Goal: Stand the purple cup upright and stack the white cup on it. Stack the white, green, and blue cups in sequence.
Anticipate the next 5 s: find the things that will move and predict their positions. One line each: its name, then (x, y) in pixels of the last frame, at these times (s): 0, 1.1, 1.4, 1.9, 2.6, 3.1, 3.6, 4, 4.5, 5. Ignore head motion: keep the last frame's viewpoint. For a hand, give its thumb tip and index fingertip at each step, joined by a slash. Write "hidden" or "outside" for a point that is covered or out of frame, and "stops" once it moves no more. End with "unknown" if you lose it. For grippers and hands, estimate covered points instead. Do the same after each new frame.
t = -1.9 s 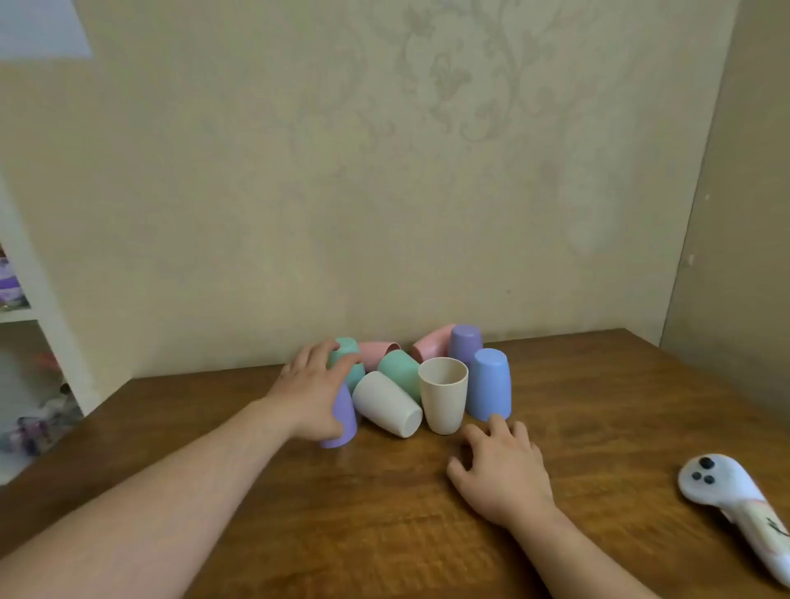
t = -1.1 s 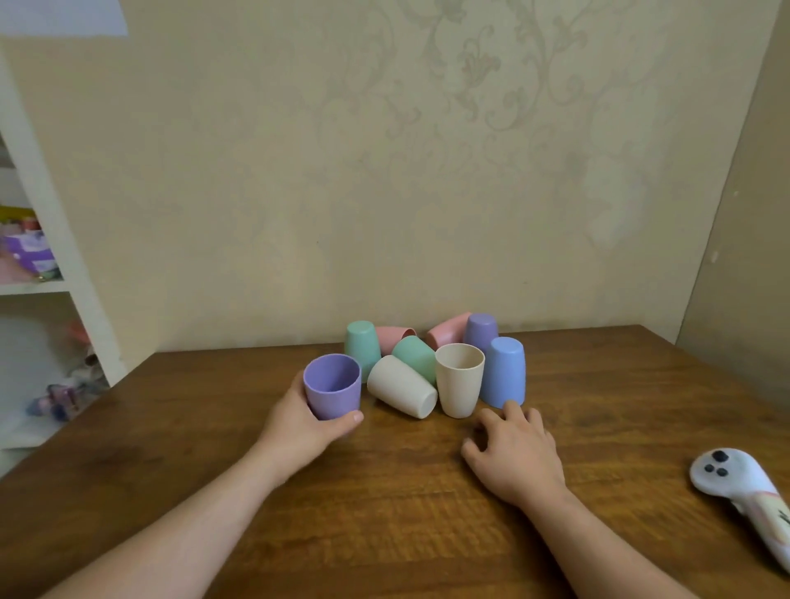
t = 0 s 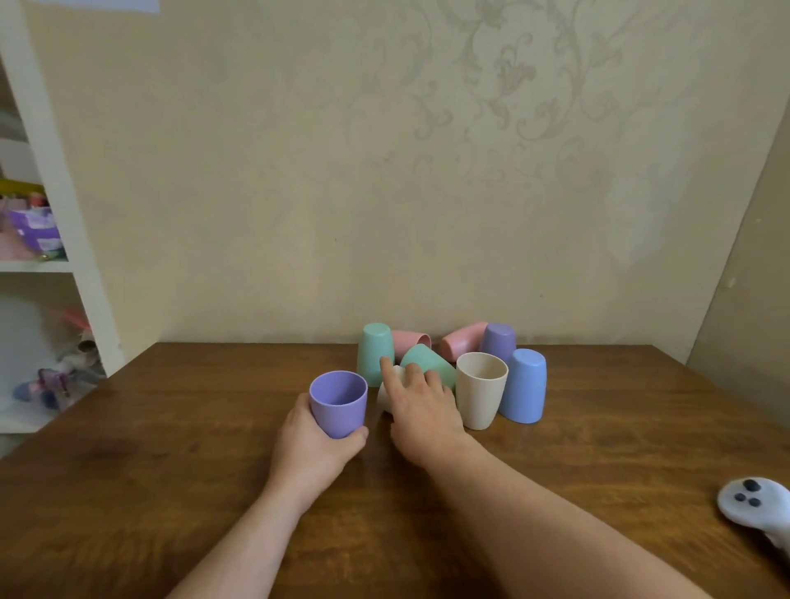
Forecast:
purple plastic cup: (338, 406) (364, 415) (396, 410) (400, 421) (396, 426) (406, 420) stops
white plastic cup: (397, 390) (485, 438) (484, 436) (409, 342) (403, 380) (405, 380) stops
white plastic cup: (480, 390) (480, 390) (480, 390) (480, 390) (480, 390) (480, 390) (474, 396) (471, 407) (423, 328) (415, 353)
left hand: (367, 433)/(330, 394) (394, 445)/(358, 385) (423, 428)/(396, 390) (430, 430)/(412, 417) (429, 445)/(407, 398) (434, 426)/(394, 387) (436, 430)/(391, 385) (430, 422)/(389, 370) (434, 421)/(387, 367) (435, 432)/(391, 373)
right hand: (400, 410)/(388, 354) (460, 455)/(498, 411) (462, 457)/(492, 417) (383, 355)/(427, 302) (386, 398)/(424, 348) (466, 371)/(472, 318) (463, 401)/(457, 355) (447, 406)/(456, 391) (398, 324)/(426, 301) (425, 363)/(421, 340)

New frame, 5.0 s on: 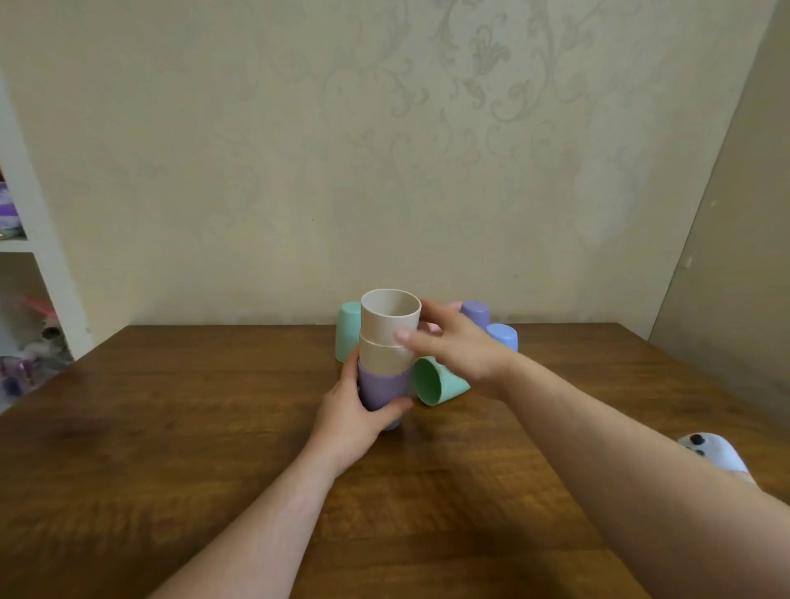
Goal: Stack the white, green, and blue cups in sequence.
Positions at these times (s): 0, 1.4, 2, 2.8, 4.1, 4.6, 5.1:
purple plastic cup: (384, 394) (388, 394) (401, 395) (406, 389) (405, 381) (406, 382) (415, 383)
white plastic cup: (386, 358) (390, 356) (409, 359) hidden (404, 352) (405, 352) (423, 351)
white plastic cup: (390, 321) (408, 316) (413, 301) (409, 291) (420, 302) (426, 298) (449, 287)
green plastic cup: (441, 379) (452, 378) (456, 378) (403, 281) (405, 289) (407, 288) (414, 285)
blue plastic cup: (502, 341) (502, 341) (502, 341) (502, 341) (468, 361) (479, 364) (492, 364)
left hand: (411, 401)/(369, 347) (396, 331)/(348, 295) (419, 331)/(391, 316) (431, 333)/(401, 312) (437, 387)/(390, 341) (434, 375)/(376, 319) (443, 301)/(412, 288)
right hand: (401, 333)/(397, 313) (430, 389)/(455, 355) (436, 387)/(457, 356) (383, 303)/(402, 273) (459, 380)/(484, 346) (463, 380)/(489, 349) (468, 385)/(502, 355)

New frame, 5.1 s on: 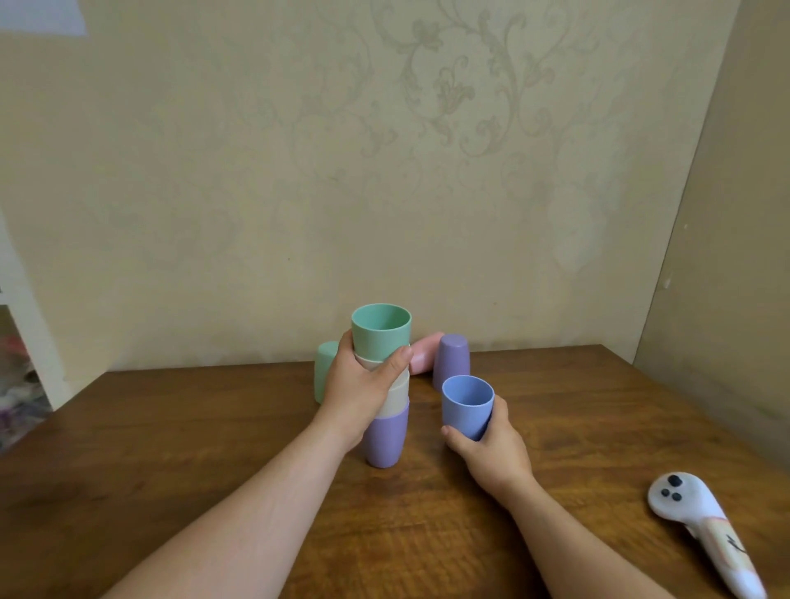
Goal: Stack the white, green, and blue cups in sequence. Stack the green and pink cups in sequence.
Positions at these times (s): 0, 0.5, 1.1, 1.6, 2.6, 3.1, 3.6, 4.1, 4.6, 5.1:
purple plastic cup: (385, 436) (389, 437) (387, 429) (428, 414) (422, 413) (415, 420) (415, 422) (413, 422) (393, 426) (393, 426)
white plastic cup: (393, 401) (398, 400) (384, 400) (428, 385) (422, 385) (414, 391) (414, 391) (414, 391) (393, 397) (392, 397)
white plastic cup: (386, 373) (386, 369) (382, 373) (428, 359) (421, 358) (415, 363) (416, 364) (415, 364) (392, 368) (392, 368)
green plastic cup: (381, 335) (385, 334) (383, 345) (430, 331) (421, 329) (416, 332) (417, 333) (415, 334) (393, 339) (393, 338)
blue plastic cup: (467, 408) (426, 253) (387, 302) (432, 295) (421, 293) (418, 296) (419, 297) (417, 297) (402, 309) (393, 305)
green plastic cup: (326, 371) (326, 371) (326, 371) (326, 371) (332, 392) (336, 396) (326, 405) (300, 337) (391, 254) (394, 265)
left hand: (410, 350)/(382, 334) (414, 348)/(383, 330) (417, 433)/(386, 396) (389, 458)/(404, 428) (333, 425)/(322, 374) (348, 425)/(322, 380) (347, 430)/(313, 392) (327, 350)/(297, 329) (414, 282)/(376, 214) (345, 292)/(346, 241)
right hand: (444, 429)/(479, 394) (405, 270)/(432, 240) (366, 338)/(386, 305) (413, 433)/(431, 389) (401, 416)/(434, 362) (391, 417)/(422, 374) (391, 419)/(420, 376) (387, 421)/(417, 376) (367, 428)/(397, 379) (369, 428)/(397, 381)

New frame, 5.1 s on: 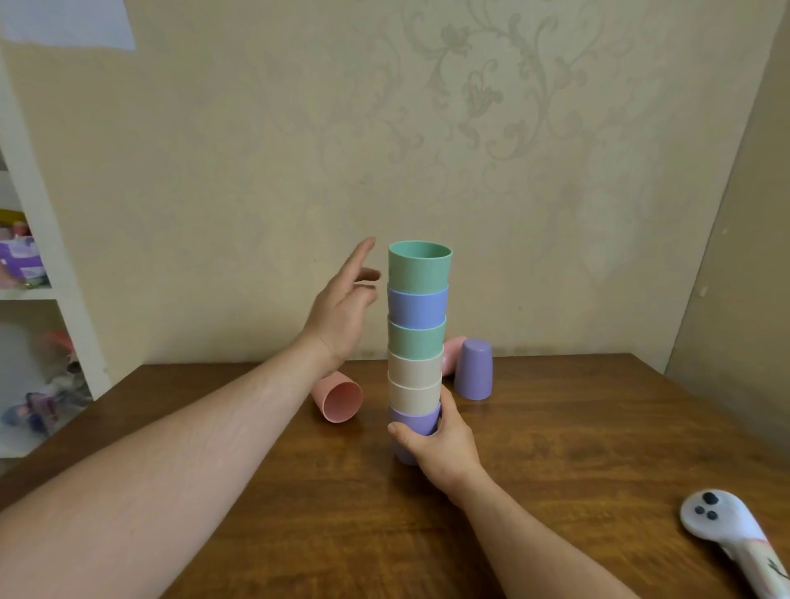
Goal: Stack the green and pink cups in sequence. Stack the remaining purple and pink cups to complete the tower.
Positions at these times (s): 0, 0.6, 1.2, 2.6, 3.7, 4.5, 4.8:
purple plastic cup: (415, 429) (415, 427) (410, 429) (407, 431) (410, 404) (406, 419) (407, 420)
white plastic cup: (415, 399) (413, 399) (411, 388) (408, 391) (418, 376) (417, 390) (417, 390)
white plastic cup: (415, 371) (414, 370) (414, 363) (410, 364) (409, 348) (404, 358) (403, 360)
green plastic cup: (416, 341) (416, 340) (414, 333) (412, 336) (409, 324) (404, 333) (403, 334)
green plastic cup: (420, 268) (419, 267) (417, 265) (411, 269) stops
pink plastic cup: (336, 395) (334, 405) (339, 421) (409, 228) (407, 224) (403, 228) (410, 229)
purple plastic cup: (474, 369) (474, 369) (474, 369) (474, 369) (470, 378) (458, 121) (419, 180)
left hand: (371, 294)/(373, 244) (331, 432)/(342, 374) (362, 447)/(337, 393) (432, 305)/(404, 258) (435, 354)/(409, 322) (441, 360)/(400, 325) (438, 360)/(397, 324)
right hand: (391, 429)/(420, 383) (390, 429)/(419, 383) (385, 399)/(412, 371) (382, 398)/(408, 365) (464, 386)/(487, 358) (438, 99)/(472, 105) (395, 198)/(423, 175)

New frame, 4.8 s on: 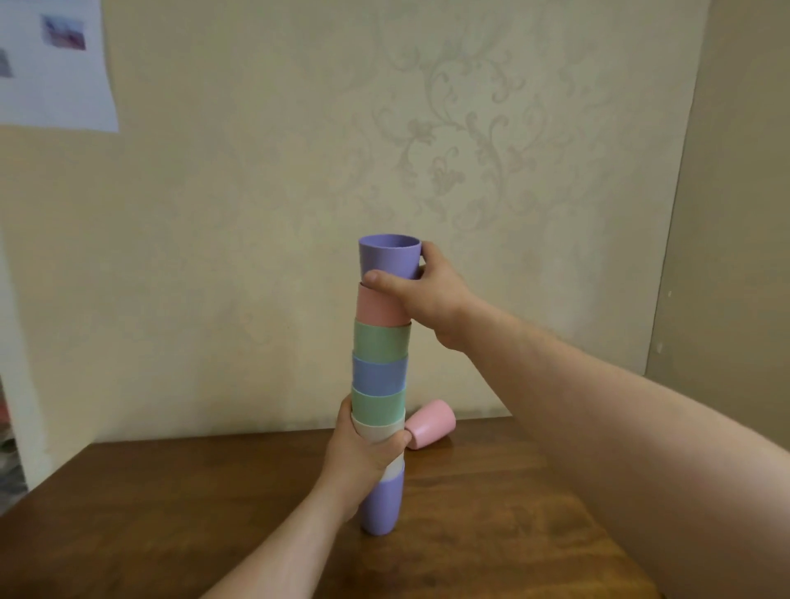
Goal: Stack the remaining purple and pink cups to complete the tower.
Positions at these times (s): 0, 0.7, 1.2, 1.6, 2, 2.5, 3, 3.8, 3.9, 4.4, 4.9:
purple plastic cup: (383, 503) (383, 502) (383, 479) (381, 476) (380, 490) (379, 526) (379, 531) (382, 522) (379, 521) (387, 467) (387, 446)
white plastic cup: (393, 468) (393, 467) (394, 448) (391, 447) (390, 459) (392, 486) (392, 491) (380, 486) (378, 482) (388, 440) (385, 421)
white plastic cup: (378, 435) (381, 432) (380, 418) (378, 415) (377, 424) (376, 449) (377, 452) (379, 455) (375, 450) (388, 413) (385, 397)
green plastic cup: (378, 408) (380, 406) (379, 391) (377, 392) (375, 400) (375, 422) (377, 422) (378, 423) (378, 420) (388, 386) (384, 372)
blue plastic cup: (379, 375) (377, 373) (377, 362) (376, 363) (374, 369) (375, 387) (375, 388) (375, 390) (378, 387) (387, 358) (384, 345)
green plastic cup: (381, 341) (375, 341) (374, 331) (374, 330) (372, 336) (372, 350) (374, 353) (376, 352) (376, 353) (386, 328) (382, 319)
pink plastic cup: (383, 306) (368, 308) (371, 299) (371, 297) (369, 302) (370, 313) (370, 317) (377, 319) (375, 317) (385, 297) (381, 289)
purple plastic cup: (390, 261) (372, 272) (370, 264) (369, 262) (366, 266) (368, 274) (360, 280) (376, 280) (374, 278) (385, 264) (382, 258)
pink plastic cup: (431, 424) (431, 424) (431, 424) (432, 425) (428, 440) (441, 268) (365, 240) (375, 241) (373, 240) (387, 236) (385, 234)
left hand: (414, 435)/(371, 395) (413, 429)/(372, 395) (408, 415)/(372, 387) (402, 421)/(376, 392) (405, 429)/(377, 397) (412, 454)/(374, 416) (409, 456)/(373, 416) (413, 522)/(374, 458) (412, 548)/(374, 485) (408, 495)/(380, 453) (397, 480)/(379, 446)
right hand: (367, 279)/(394, 255) (348, 281)/(373, 271) (433, 381)/(457, 368) (425, 424)/(444, 419) (419, 476)/(444, 422) (425, 263)/(475, 243) (348, 253)/(383, 223) (358, 364)/(384, 295) (362, 455)/(382, 378) (372, 476)/(390, 430) (372, 459)/(396, 414)

